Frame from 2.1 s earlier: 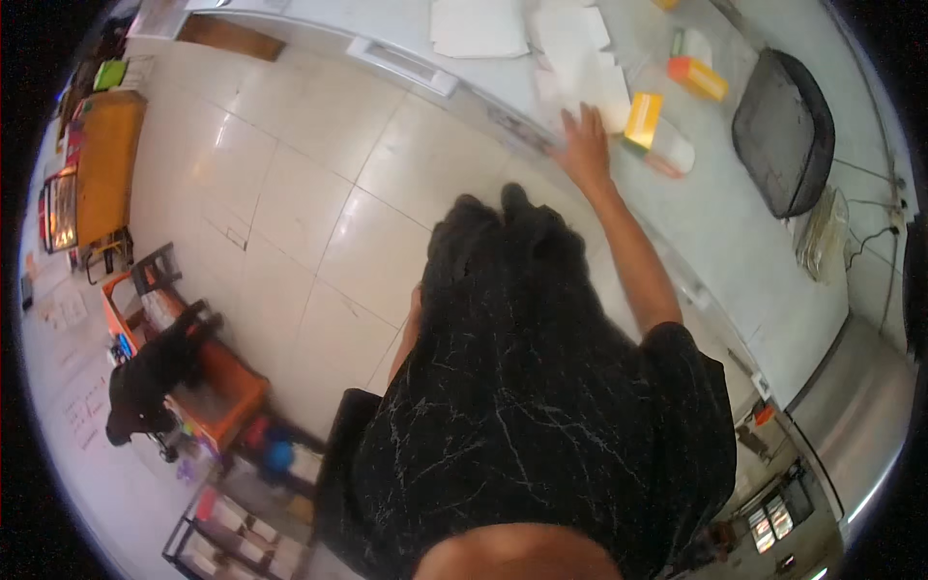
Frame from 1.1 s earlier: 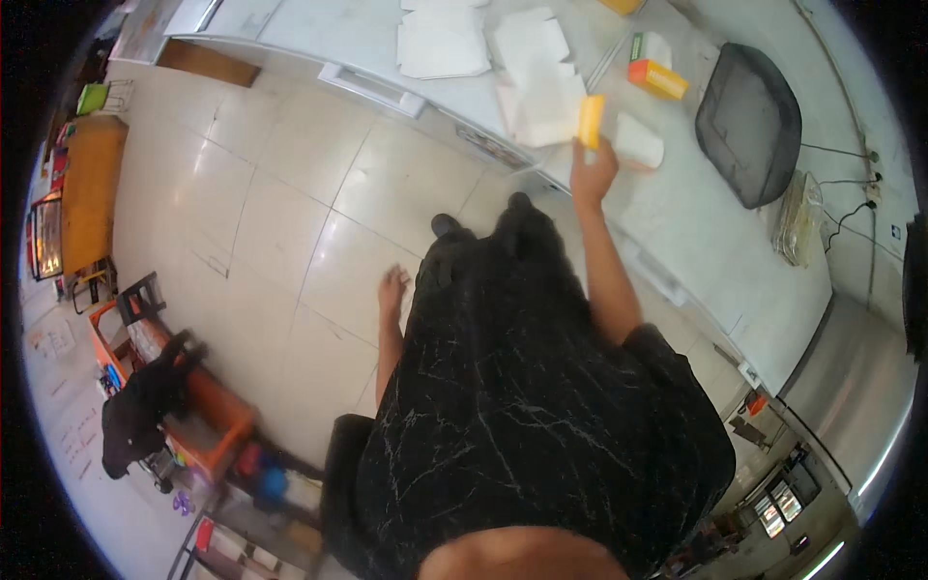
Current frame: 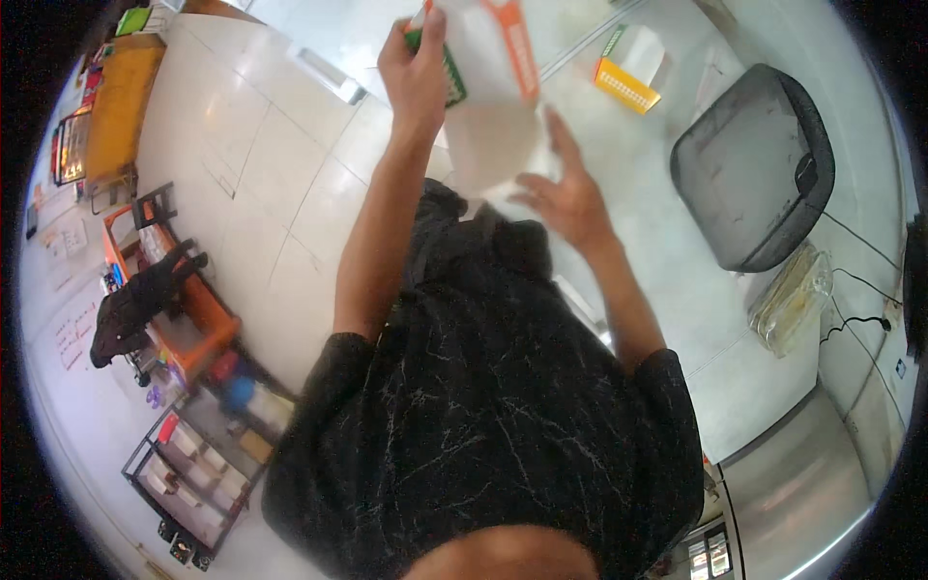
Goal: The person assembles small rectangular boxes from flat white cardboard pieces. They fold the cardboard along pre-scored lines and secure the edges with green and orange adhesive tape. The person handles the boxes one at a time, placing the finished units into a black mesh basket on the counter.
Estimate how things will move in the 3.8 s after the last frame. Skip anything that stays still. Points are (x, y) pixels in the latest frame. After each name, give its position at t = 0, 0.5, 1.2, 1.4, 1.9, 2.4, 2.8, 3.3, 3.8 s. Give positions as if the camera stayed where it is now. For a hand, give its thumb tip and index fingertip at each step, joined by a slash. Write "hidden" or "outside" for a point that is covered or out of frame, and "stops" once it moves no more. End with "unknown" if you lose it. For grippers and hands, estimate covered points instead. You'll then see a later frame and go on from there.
folded cardboard food box with yellow, green and orange print: (490, 94) (675, 38) (653, 106) (640, 127) (623, 125) (613, 133) (621, 147) (608, 144) (596, 154)
left hand: (436, 15)/(438, 20) (602, 31)/(586, 34) (571, 113)/(580, 98) (564, 130)/(577, 112) (569, 144)/(576, 111) (580, 131)/(581, 102) (589, 112)/(591, 101) (595, 141)/(600, 102) (598, 123)/(601, 109)
right hand: (520, 184)/(548, 122) (663, 91)/(661, 88) (613, 148)/(630, 145) (632, 147)/(648, 143) (637, 154)/(650, 142) (637, 155)/(648, 141) (644, 152)/(654, 138) (642, 152)/(659, 143) (640, 134)/(653, 125)

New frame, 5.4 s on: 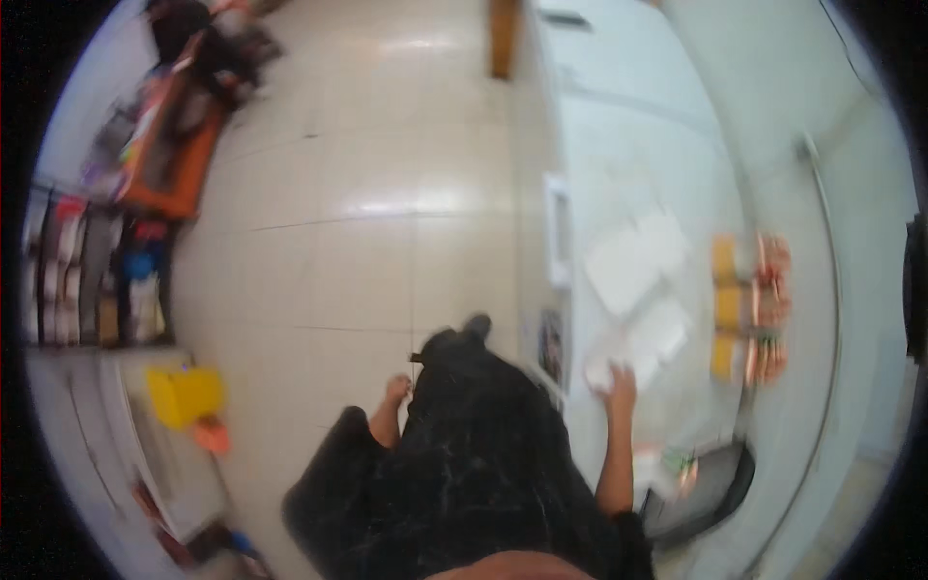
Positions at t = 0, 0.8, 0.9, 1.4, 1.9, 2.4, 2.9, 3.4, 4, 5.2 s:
white cardboard box blank with printed outside: (638, 348) (630, 355) (633, 354) (633, 356) (657, 343) (649, 349) (633, 334) (669, 348) (657, 331) (642, 269)
left hand: (411, 380)/(410, 383) (428, 303)/(429, 301) (439, 314)/(440, 313) (434, 324)/(435, 321) (456, 310)/(458, 307) (553, 325)/(558, 315) (582, 329)/(584, 328) (577, 378)/(597, 358) (600, 356)/(602, 357) (599, 348)/(609, 325)
right hand: (595, 391)/(611, 365) (618, 377)/(620, 372) (617, 377)/(620, 370) (614, 383)/(613, 377) (640, 375)/(640, 367) (636, 375)/(641, 366) (622, 389)/(627, 383) (631, 365)/(628, 355) (617, 371)/(628, 360) (616, 353)/(613, 347)

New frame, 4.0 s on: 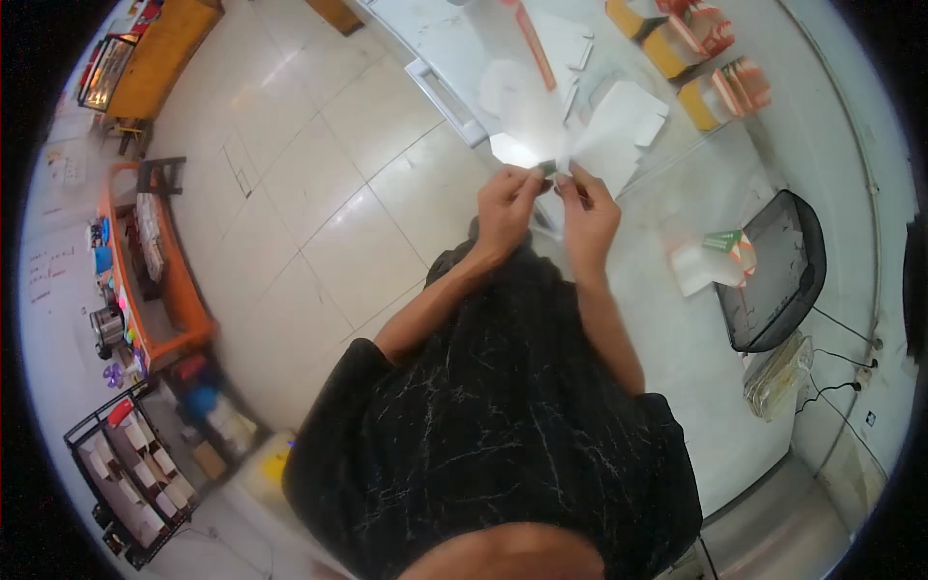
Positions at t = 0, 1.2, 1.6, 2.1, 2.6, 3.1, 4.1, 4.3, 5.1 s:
white cardboard box blank with printed outside: (539, 109) (473, 70) (509, 94) (483, 164) (488, 168) (474, 171) (409, 200) stops
left hand: (536, 176)/(543, 177) (528, 170)/(524, 142) (532, 174)/(544, 167) (498, 143)/(509, 152) (504, 163)/(510, 159) (511, 172)/(511, 157) unknown
right hand: (562, 180)/(567, 163) (536, 162)/(532, 158) (557, 146)/(557, 130) (537, 178)/(526, 158) (545, 165)/(545, 164) (527, 162)/(525, 159) (462, 166)/(459, 163) (457, 163)/(456, 160) (454, 166)/(452, 159)

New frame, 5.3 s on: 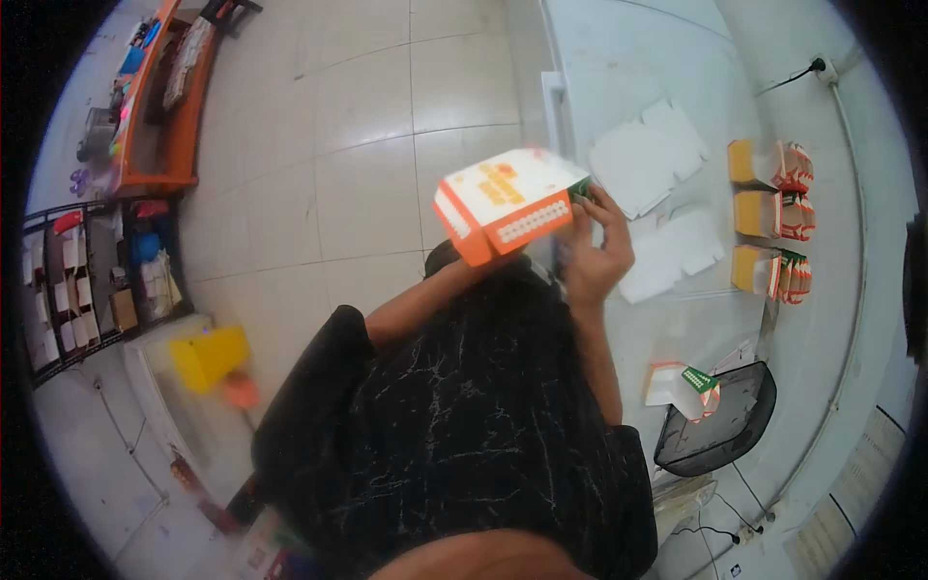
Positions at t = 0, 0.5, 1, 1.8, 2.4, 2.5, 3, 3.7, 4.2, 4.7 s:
white cardboard box blank with printed outside: (515, 204) (517, 169) (544, 181) (536, 202) (532, 202) (533, 201) (532, 179) (553, 153) (545, 179) (559, 160)
right hand: (579, 208)/(583, 199) (569, 216)/(573, 203) (586, 197)/(591, 171) (595, 200)/(593, 191) (576, 202)/(577, 186) (575, 201)/(577, 184) (580, 212)/(583, 199) (640, 212)/(637, 192) (603, 229)/(591, 227) (586, 234)/(584, 225)

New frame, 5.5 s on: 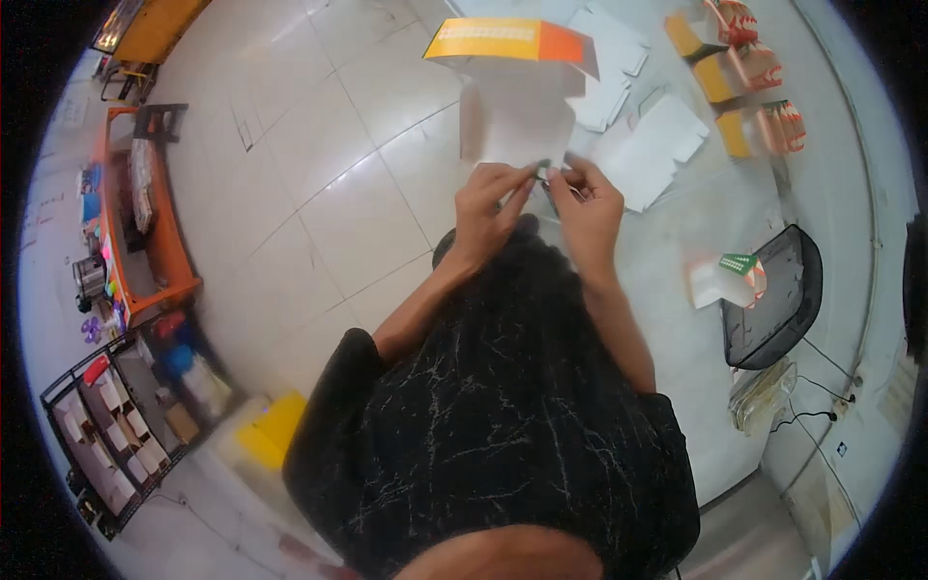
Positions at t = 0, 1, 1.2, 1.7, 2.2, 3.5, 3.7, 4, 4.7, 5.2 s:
white cardboard box blank with printed outside: (515, 94) (523, 85) (562, 139) (559, 154) (549, 150) (561, 164) (560, 166) (549, 171) (515, 210) (503, 183)
left hand: (527, 183)/(531, 166) (521, 177)/(521, 159) (518, 191)/(520, 182) (519, 196)/(517, 178) (550, 187)/(553, 178) (564, 195)/(567, 185) (562, 196)/(564, 185) (553, 195)/(557, 192) (531, 177)/(537, 174) (518, 169)/(523, 163)
right hand: (551, 172)/(558, 153) (560, 169)/(563, 150) (613, 142)/(621, 135) (597, 165)/(597, 159) (573, 181)/(577, 171) (582, 192)/(584, 187) (580, 195)/(583, 190) (569, 201)/(573, 190) (553, 180)/(556, 159) (543, 167)/(543, 151)

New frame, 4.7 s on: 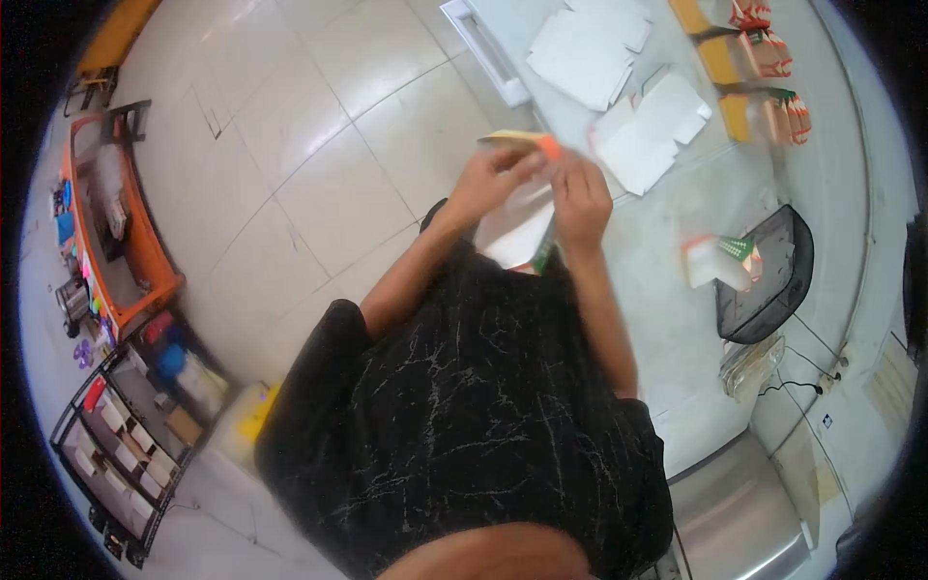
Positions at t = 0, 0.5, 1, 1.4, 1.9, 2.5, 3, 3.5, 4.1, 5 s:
white cardboard box blank with printed outside: (519, 200) (507, 174) (505, 171) (517, 173) (598, 184) (664, 289) (688, 298) (688, 296) (694, 252) (709, 245)
left hand: (535, 164)/(539, 159) (523, 158)/(527, 150) (521, 157)/(526, 147) (521, 163)/(527, 154) (594, 197)/(593, 184) (637, 314)/(639, 313) (711, 268)/(716, 260) (721, 259)/(718, 258) (696, 227)/(696, 222) (704, 224)/(695, 219)
right hand: (560, 169)/(563, 147) (551, 158)/(551, 140) (542, 160)/(543, 145) (542, 172)/(544, 154) (594, 219)/(602, 204) (709, 251)/(686, 222) (711, 266)/(699, 260) (691, 298)/(688, 288) (712, 263)/(704, 259) (715, 260)/(703, 263)

